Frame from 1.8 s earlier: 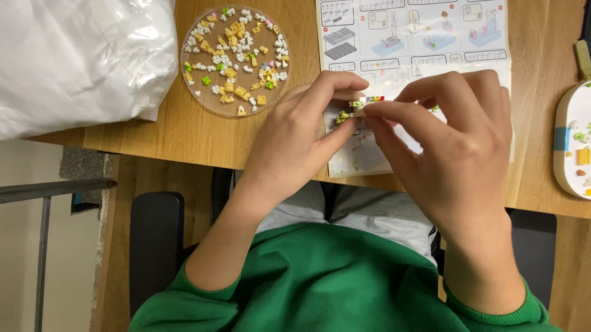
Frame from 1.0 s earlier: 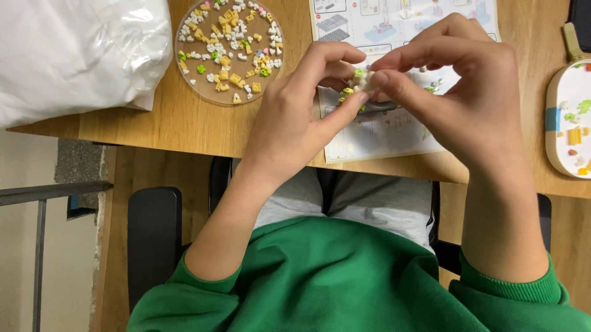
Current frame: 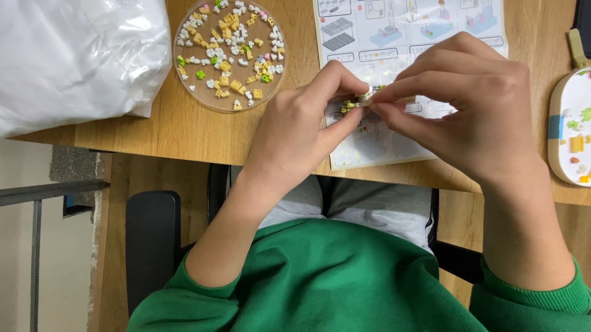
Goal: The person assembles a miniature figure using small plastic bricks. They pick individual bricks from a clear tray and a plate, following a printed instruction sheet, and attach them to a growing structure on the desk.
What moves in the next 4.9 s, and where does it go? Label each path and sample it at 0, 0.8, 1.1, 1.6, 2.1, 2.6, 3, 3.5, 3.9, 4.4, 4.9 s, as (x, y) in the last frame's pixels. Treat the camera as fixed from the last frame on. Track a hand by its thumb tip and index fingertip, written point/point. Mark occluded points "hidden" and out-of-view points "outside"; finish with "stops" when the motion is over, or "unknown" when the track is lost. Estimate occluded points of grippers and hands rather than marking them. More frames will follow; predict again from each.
left hand: (362, 114)/(358, 94) (362, 112)/(355, 93) (361, 114)/(360, 87) (360, 113)/(367, 84) (344, 113)/(367, 75) (342, 95)/(359, 75) (346, 83)/(364, 75) (351, 87)/(365, 72) (348, 91)/(368, 70) (348, 87)/(361, 75) (371, 115)/(401, 74)
right hand: (369, 101)/(376, 96) (377, 97)/(380, 95) (381, 96)/(379, 99) (372, 97)/(376, 95) (372, 99)/(380, 93) (374, 98)/(381, 96) (374, 98)/(381, 95) (376, 97)/(381, 93) (374, 97)/(380, 93) (377, 92)/(379, 94) (379, 95)/(386, 94)

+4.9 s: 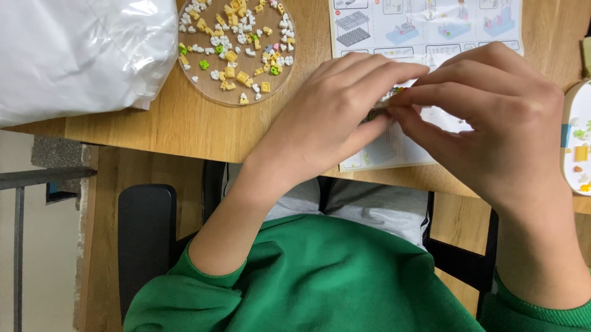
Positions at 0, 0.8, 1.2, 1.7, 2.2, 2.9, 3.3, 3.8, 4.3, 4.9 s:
white miniature brick model with pink ball: (390, 101) (384, 100) (384, 102) (402, 109) (403, 107) (413, 107) (418, 108) (422, 104) stops
left hand: (384, 117)/(421, 77) (382, 110)/(413, 67) (387, 117)/(404, 83) (384, 104)/(386, 108) (396, 103)/(393, 109) (395, 99)/(400, 109) (409, 98)/(400, 106) (413, 100)/(405, 104) (407, 94)/(386, 106) (411, 103)/(399, 101)
right hand: (393, 97)/(401, 97) (386, 101)/(395, 98) (387, 97)/(395, 95) (393, 105)/(404, 96) (397, 100)/(405, 94) (419, 95)/(427, 72) (393, 115)/(407, 86) (395, 114)/(404, 84) (399, 113)/(406, 83) (402, 113)/(407, 82)

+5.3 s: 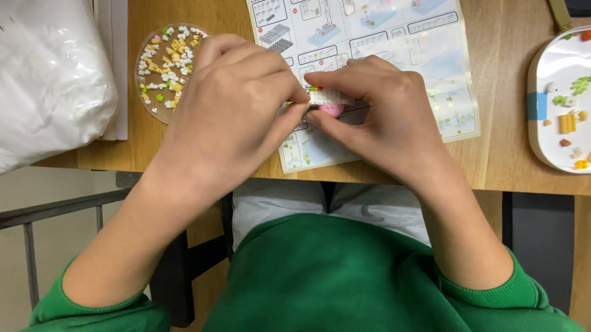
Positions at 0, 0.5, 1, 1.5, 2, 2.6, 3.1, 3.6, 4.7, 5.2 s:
white miniature brick model with pink ball: (326, 98) (330, 97) (335, 95) (329, 92) (324, 89) (318, 92) (314, 90) (320, 88) (304, 93) (304, 93)
left hand: (306, 104)/(294, 106) (310, 106)/(299, 113) (309, 101)/(293, 106) (312, 102)/(305, 82) (317, 105)/(306, 85) (313, 104)/(304, 79) (307, 94)/(301, 97) (309, 96)/(308, 97) (307, 98)/(306, 100) (307, 114)/(311, 112)
right hand: (316, 112)/(309, 82) (318, 111)/(311, 81) (365, 111)/(384, 39) (420, 107)/(421, 91) (385, 72)/(387, 63) (389, 68)/(396, 65) (335, 95)/(338, 91) (335, 92)/(338, 91) (339, 102)/(338, 98) (335, 111)/(335, 100)

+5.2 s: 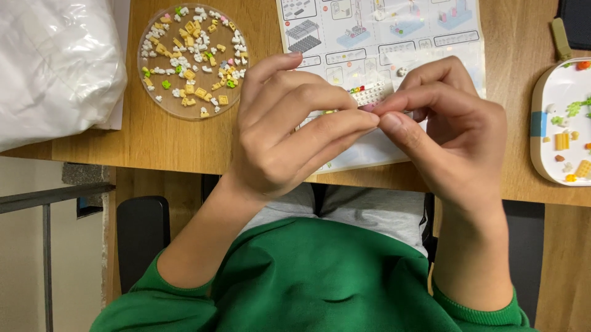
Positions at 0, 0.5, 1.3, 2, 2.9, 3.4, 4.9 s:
white miniature brick model with pink ball: (368, 96) (351, 98) (348, 100) (379, 94) (367, 93) (352, 95) (377, 97)
tiny white brick: (367, 106) (357, 101) (353, 104) hidden hidden hidden hidden
tiny white brick: hidden hidden hidden hidden (416, 107) (351, 100) hidden
left hand: (367, 116)/(371, 113) (349, 107)/(354, 80) (346, 103)/(343, 94) (366, 101)/(347, 111) (347, 99)/(346, 93) (341, 98)/(340, 97) (352, 103)/(365, 98)
right hand: (381, 114)/(379, 103) (366, 88)/(368, 88) (361, 93)/(365, 84) (454, 83)/(442, 75) (420, 103)/(420, 105) (363, 87)/(365, 86) (448, 103)/(447, 95)

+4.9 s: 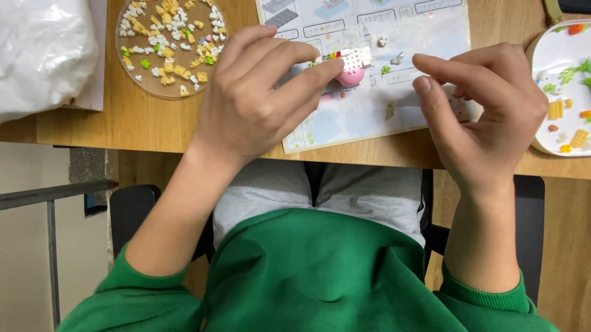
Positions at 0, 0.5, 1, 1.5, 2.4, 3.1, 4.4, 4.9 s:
white miniature brick model with pink ball: (347, 63) (352, 64) (352, 61) (351, 56) (345, 50) (340, 55) (338, 50) (337, 61)
small rounded white brick piece: (381, 41) (381, 41) (381, 41) (381, 41) (381, 41) (381, 41) (425, 36) (350, 63)
left hand: (323, 71)/(335, 63) (329, 75)/(323, 73) (328, 65)/(339, 63) (329, 67)/(320, 73) (327, 58)/(315, 67) (319, 59)/(317, 56) (317, 58)/(321, 49) (321, 67)/(325, 60)
right hand: (424, 68)/(423, 60) (437, 70)/(437, 60) (438, 66)/(436, 58) (446, 60)/(441, 55) (423, 68)/(417, 59) (412, 55)/(404, 30) (427, 34)/(437, 27) (355, 60)/(356, 50)

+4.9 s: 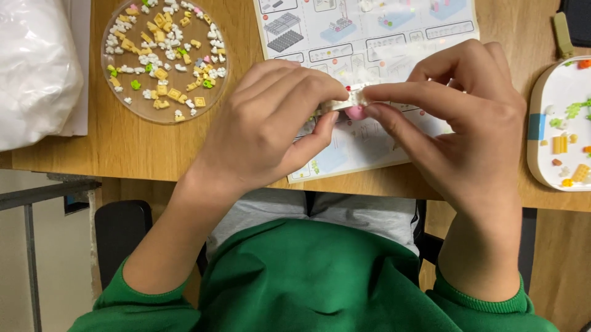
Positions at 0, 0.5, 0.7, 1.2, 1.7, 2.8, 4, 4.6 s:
left hand: (333, 105)/(339, 100) (328, 103)/(333, 101) (328, 101)/(335, 102) (328, 103)/(335, 104) (326, 105)/(333, 104) (322, 106)/(333, 114) (322, 102)/(323, 110) (324, 101)/(327, 114)
right hand: (367, 96)/(370, 88) (372, 94)/(369, 83) (368, 99)/(366, 86) (371, 97)/(365, 88) (357, 97)/(365, 87) (368, 77)/(370, 100) (363, 100)/(363, 96) (367, 94)/(362, 99)

